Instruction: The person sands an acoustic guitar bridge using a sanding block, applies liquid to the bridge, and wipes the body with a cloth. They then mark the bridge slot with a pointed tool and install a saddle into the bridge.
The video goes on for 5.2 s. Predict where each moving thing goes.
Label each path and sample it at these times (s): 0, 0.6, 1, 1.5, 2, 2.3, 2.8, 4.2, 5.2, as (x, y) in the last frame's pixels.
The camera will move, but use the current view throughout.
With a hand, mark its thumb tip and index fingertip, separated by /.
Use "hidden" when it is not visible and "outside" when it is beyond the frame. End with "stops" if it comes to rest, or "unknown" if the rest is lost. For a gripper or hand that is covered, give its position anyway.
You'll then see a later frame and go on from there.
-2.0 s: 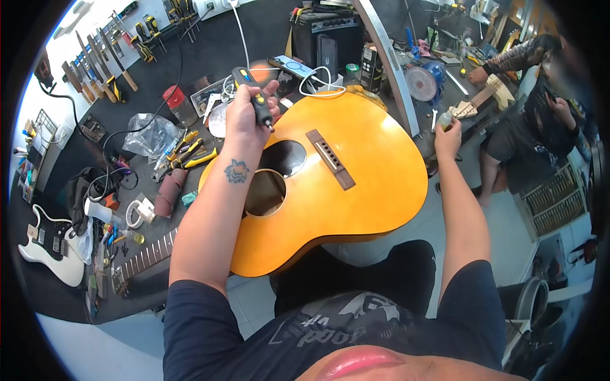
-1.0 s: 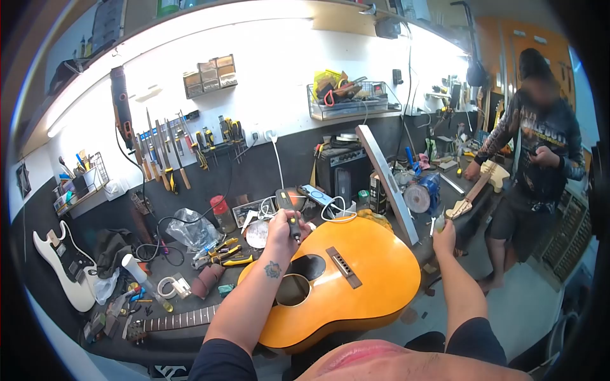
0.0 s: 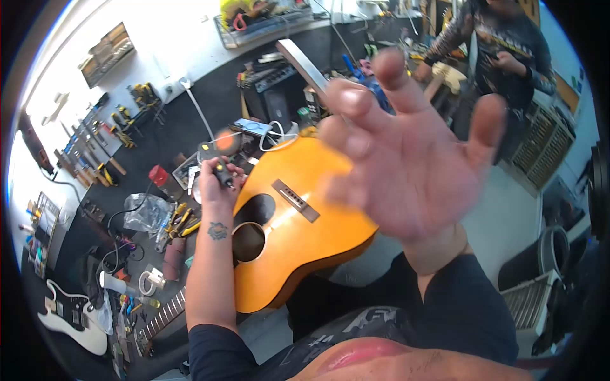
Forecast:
black and yellow rotary tool: (217, 167) (206, 159) (213, 167) (160, 168) (191, 233) (190, 239) (189, 248) stops
dark green sanding block: (116, 365) (116, 365) (116, 365) (116, 365) (116, 365) (116, 365) (116, 365) (116, 365) (93, 345)
left hand: (215, 158)/(222, 159) (208, 157)/(214, 156) (214, 158)/(220, 158) (168, 168)/(158, 156) (192, 244)/(190, 229) (236, 196)/(239, 188) (279, 193)/(280, 192) outside/(189, 374) (89, 335)/(90, 346)
right hand: (489, 103)/(386, 61) (236, 269)/(199, 219) (299, 324)/(272, 321) (413, 215)/(413, 210) (412, 255)/(417, 249) (413, 254)/(418, 249) (418, 249)/(421, 247) (407, 249)/(412, 245) (422, 219)/(423, 218)

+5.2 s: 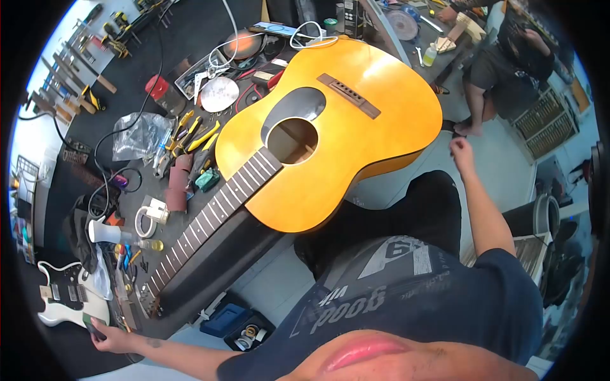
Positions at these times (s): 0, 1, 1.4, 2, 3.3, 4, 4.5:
dark green sanding block: (95, 327) (390, 81) (392, 83) (397, 80) (383, 75) (376, 72) (364, 58)
left hand: (89, 315)/(93, 328) (347, 99)/(341, 74) (346, 101)/(341, 74) (351, 99)/(343, 74) (347, 98)/(336, 74) (341, 96)/(331, 72) (332, 79)/(317, 55)
right hand: (449, 144)/(450, 144) (383, 132)/(381, 78) (383, 135)/(381, 77) unknown

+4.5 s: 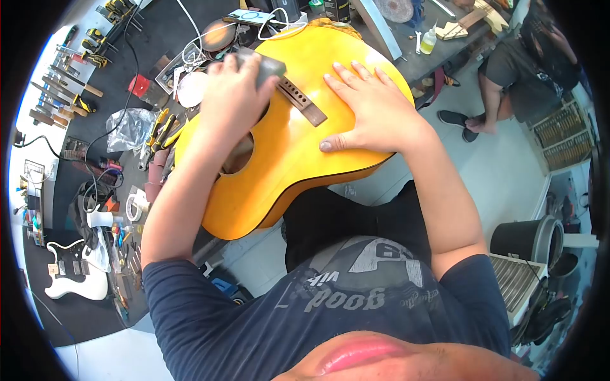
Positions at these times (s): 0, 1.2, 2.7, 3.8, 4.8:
dark green sanding block: (264, 68) (91, 210) hidden hidden hidden
small clear bottle of oil: hidden hidden (136, 223) (280, 126) (285, 125)
left hand: (271, 81)/(256, 55) (93, 215)/(82, 211) (140, 220)/(134, 215) (268, 141)/(272, 119) (275, 139)/(280, 115)

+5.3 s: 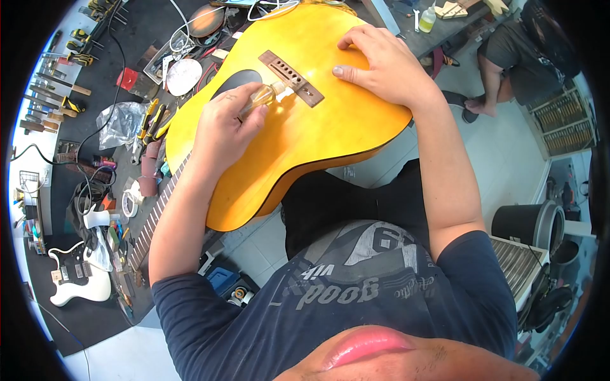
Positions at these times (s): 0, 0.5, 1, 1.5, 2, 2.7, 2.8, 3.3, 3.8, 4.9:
small clear bottle of oil: (264, 96) (252, 88) (246, 78) (244, 76) (138, 116) (126, 226) (129, 223) (129, 226) stops
left hand: (258, 109)/(260, 87) (254, 96)/(249, 80) (250, 85)/(242, 74) (244, 82)/(236, 70) (137, 133)/(130, 116) (128, 230)/(120, 224) (132, 229)/(123, 222) (133, 168)/(125, 153) (281, 99)/(281, 64) (272, 81)/(269, 57)

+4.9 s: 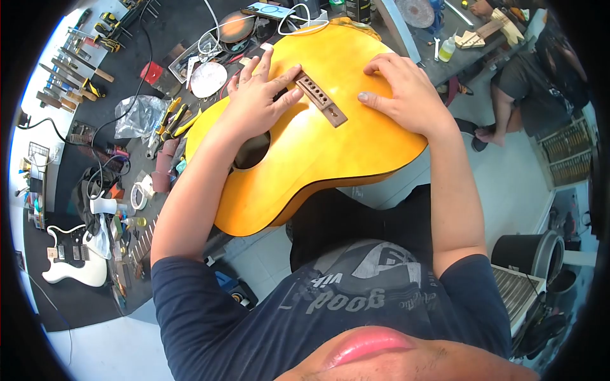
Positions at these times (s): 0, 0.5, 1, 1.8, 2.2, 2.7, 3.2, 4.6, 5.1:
left hand: (299, 97)/(298, 73) (300, 107)/(304, 79) (312, 122)/(317, 87) (333, 153)/(339, 112) (334, 154)/(335, 111) (330, 160)/(336, 122) (313, 118)/(306, 87) (298, 95)/(292, 72) (138, 123)/(153, 96)

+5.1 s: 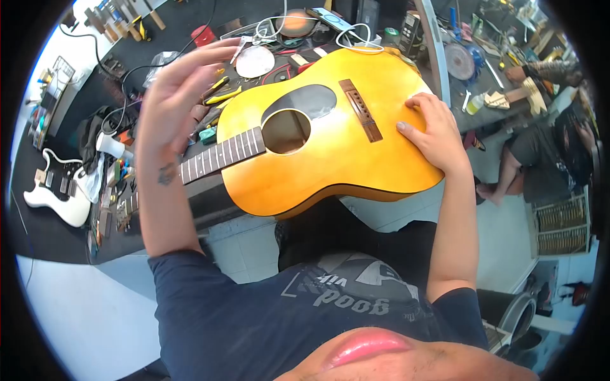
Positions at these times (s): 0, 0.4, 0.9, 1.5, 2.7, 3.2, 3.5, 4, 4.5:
yellow cloth: (400, 56) (408, 62) (399, 50) (361, 105) (339, 101) (358, 121) (363, 126) (356, 138) (352, 131)
left hand: (213, 69)/(236, 51) (139, 170)/(142, 150) (181, 200)/(183, 171) (363, 93)/(358, 66) (351, 102)/(360, 96) (375, 137)/(383, 129) (374, 140)/(387, 130) (355, 145)/(383, 140) (355, 137)/(367, 124)
right hand: (399, 124)/(409, 102) (426, 72)/(428, 73) (402, 44)/(405, 56) (415, 61)/(412, 51) (401, 128)/(413, 106) stops

